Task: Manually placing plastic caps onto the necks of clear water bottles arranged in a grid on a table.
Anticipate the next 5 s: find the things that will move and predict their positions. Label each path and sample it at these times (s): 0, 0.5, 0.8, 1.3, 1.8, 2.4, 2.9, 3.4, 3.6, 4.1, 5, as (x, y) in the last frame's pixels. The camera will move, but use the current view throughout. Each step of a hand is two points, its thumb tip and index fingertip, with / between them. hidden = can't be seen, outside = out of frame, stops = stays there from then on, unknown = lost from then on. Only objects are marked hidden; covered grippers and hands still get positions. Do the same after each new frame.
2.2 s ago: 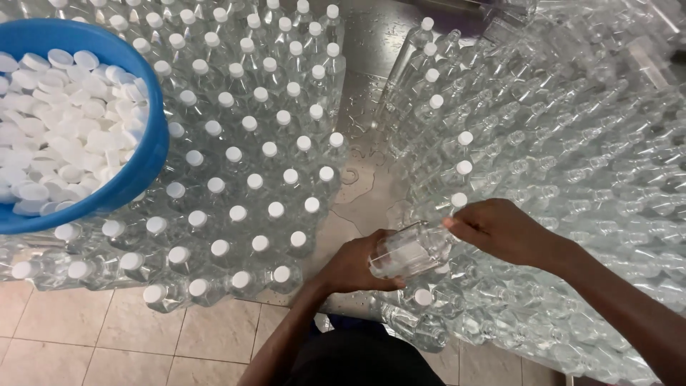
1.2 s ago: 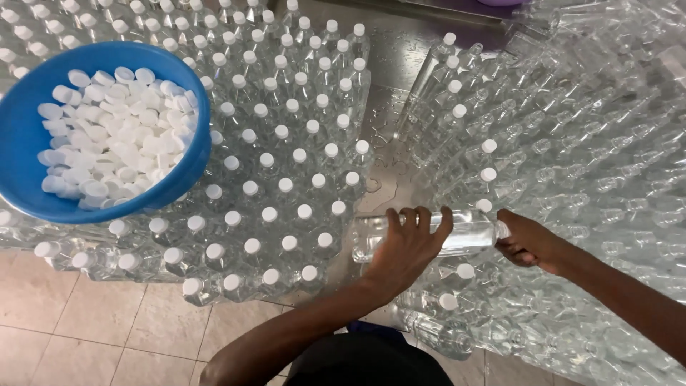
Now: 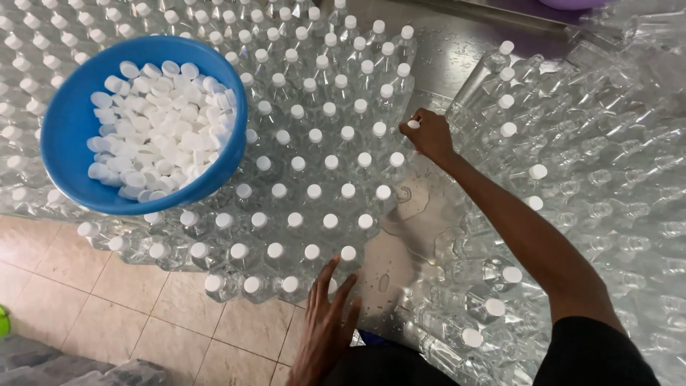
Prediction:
clear water bottle with white cap: (483, 153) (483, 153) (483, 153) (467, 193) (470, 246) (493, 268) (460, 294) (446, 341) (436, 289) (451, 291) (453, 267)
left hand: (358, 301)/(357, 275) (378, 296)/(382, 275) (393, 299)/(400, 281) (452, 263)/(430, 216) (458, 285)/(461, 229) (484, 307)/(461, 248) (445, 328)/(438, 261) (413, 381)/(433, 316) (422, 305)/(438, 252) (430, 338)/(437, 259) (444, 268)/(464, 238)
right hand: (400, 124)/(412, 126) (406, 123)/(411, 132) (497, 124)/(514, 125) (488, 182)/(492, 171) (522, 236)/(503, 214) (549, 219)/(569, 256) (513, 263)/(513, 264) (524, 317)/(539, 325) (527, 273)/(550, 327) (532, 294)/(510, 258) (532, 265)/(527, 277)

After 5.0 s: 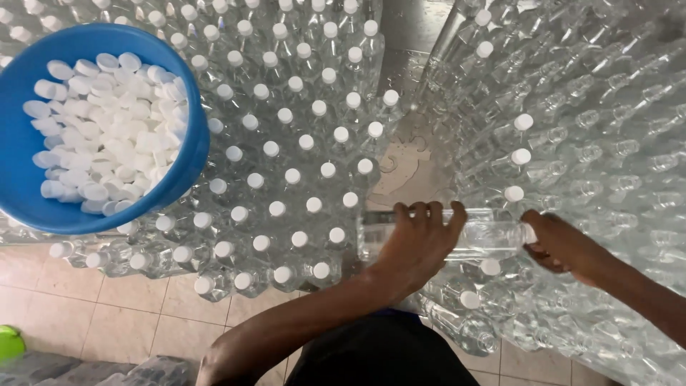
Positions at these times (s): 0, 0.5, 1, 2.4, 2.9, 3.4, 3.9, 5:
clear water bottle with white cap: (445, 235) (467, 127) (388, 86) (380, 89) stops
clear water bottle with white cap: (461, 81) (461, 81) (461, 81) (455, 203) (458, 244) (461, 245) (468, 293) (424, 73)
left hand: (435, 237)/(452, 205) (451, 202)/(426, 132) (387, 278)/(372, 236) (465, 241)/(446, 164) (452, 278)/(452, 214) (454, 282)/(445, 219) (445, 336)/(465, 261) (385, 256)/(360, 217)
right hand: (525, 220)/(521, 231) (485, 70)/(501, 86) (387, 67)/(393, 71) (480, 190)/(473, 173) (504, 246)/(524, 236) (510, 239)/(512, 214) (526, 284)/(536, 278) (426, 36)/(438, 34)

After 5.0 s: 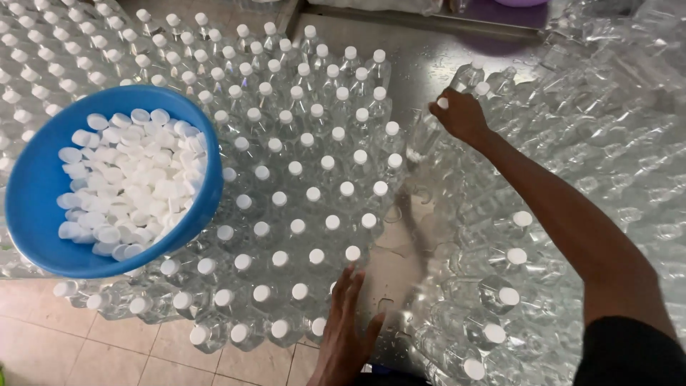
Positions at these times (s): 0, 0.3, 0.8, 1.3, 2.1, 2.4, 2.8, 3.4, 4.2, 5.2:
clear water bottle with white cap: (426, 135) (391, 99) stops
clear water bottle with white cap: (466, 107) (466, 107) (466, 107) (441, 150) (426, 269) (424, 268) (427, 279) (422, 351) (481, 239) (402, 76)
left hand: (383, 313)/(360, 272) (380, 325)/(371, 291) (407, 326)/(408, 293) (417, 297)/(413, 262) (439, 268)/(431, 253) (434, 270)/(428, 253) (442, 297)/(434, 260) (403, 375)/(461, 334) (460, 275)/(444, 208) (358, 302)/(347, 281)
right hand: (428, 102)/(440, 101) (391, 73)/(399, 75) (453, 80)/(467, 75) (454, 139)/(466, 131) (478, 208)/(476, 191) (468, 208)/(460, 197) (463, 221)/(449, 212) (504, 336)/(505, 313) (504, 205)/(499, 215) (396, 54)/(407, 55)

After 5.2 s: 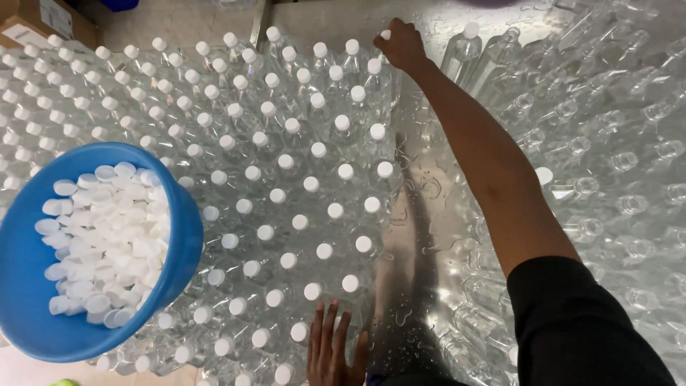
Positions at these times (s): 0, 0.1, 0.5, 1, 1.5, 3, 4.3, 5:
clear water bottle with white cap: (458, 62) (458, 62) (455, 70) (444, 155) (471, 299) (432, 297) (392, 123) (392, 123)
clear water bottle with white cap: (478, 378) (478, 378) (478, 378) (478, 378) (478, 378) (478, 378) (478, 378) outside
left hand: (364, 333)/(349, 312) (362, 335)/(349, 315) (370, 337)/(354, 313) (414, 340)/(396, 301) (479, 374)/(469, 293) (436, 327)/(461, 274) outside/(381, 374) outside/(432, 380)
right hand: (375, 38)/(388, 36) (378, 35)/(392, 40) (458, 46)/(480, 17) (454, 138)/(473, 130) (492, 303)/(486, 276) (502, 268)/(542, 314) (412, 138)/(419, 109) (473, 384)/(488, 373)

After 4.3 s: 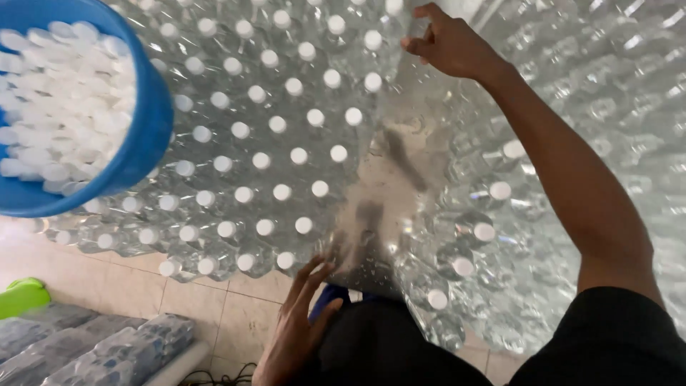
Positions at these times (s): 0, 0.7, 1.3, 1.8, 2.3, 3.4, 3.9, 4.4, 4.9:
clear water bottle with white cap: (419, 296) (399, 298) (380, 319) (381, 277) (392, 283) (384, 325) (388, 326) (438, 272) (336, 295)
left hand: (339, 302)/(334, 265) (379, 327)/(381, 287) (376, 364)/(387, 281) (393, 265)/(388, 256) (411, 301)/(387, 254) (385, 353)/(425, 293) (394, 363)/(436, 312) (426, 318)/(393, 271) (355, 303)/(308, 271)
right hand: (402, 42)/(415, 15) (415, 290)/(431, 284) (396, 313)/(408, 284) (480, 298)/(478, 274) (412, 250)/(399, 231) unknown

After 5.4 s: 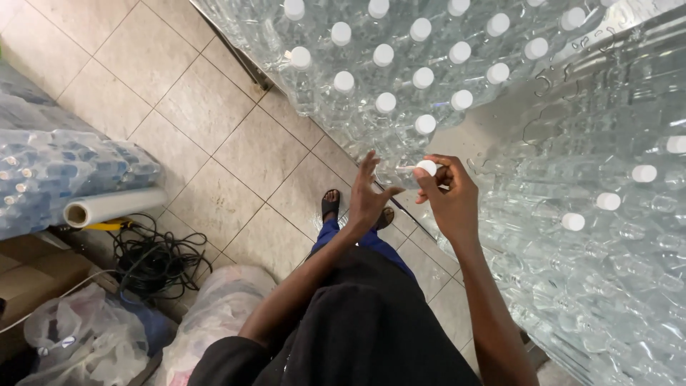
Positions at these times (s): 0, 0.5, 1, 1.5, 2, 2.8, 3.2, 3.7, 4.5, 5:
clear water bottle with white cap: (533, 224) (533, 224) (528, 218) (564, 220) (467, 192) (522, 197) (529, 224) (551, 266) (537, 204) (461, 164)
left hand: (405, 188)/(372, 149) (396, 189)/(381, 159) (416, 227)/(412, 218) (539, 264)/(560, 190) (496, 190)/(476, 186) (517, 231)/(499, 185) (517, 260)/(512, 196) (537, 295)/(556, 252) (526, 229)/(533, 177) (402, 223)/(397, 201)
right hand: (419, 168)/(428, 162) (451, 191)/(461, 169) (546, 212)/(568, 216) (604, 220)/(630, 203) (604, 231)/(599, 216) (600, 192)/(585, 167) (593, 218)/(606, 239) (677, 268)/(673, 303) (600, 204)/(594, 190) (471, 157)/(477, 148)

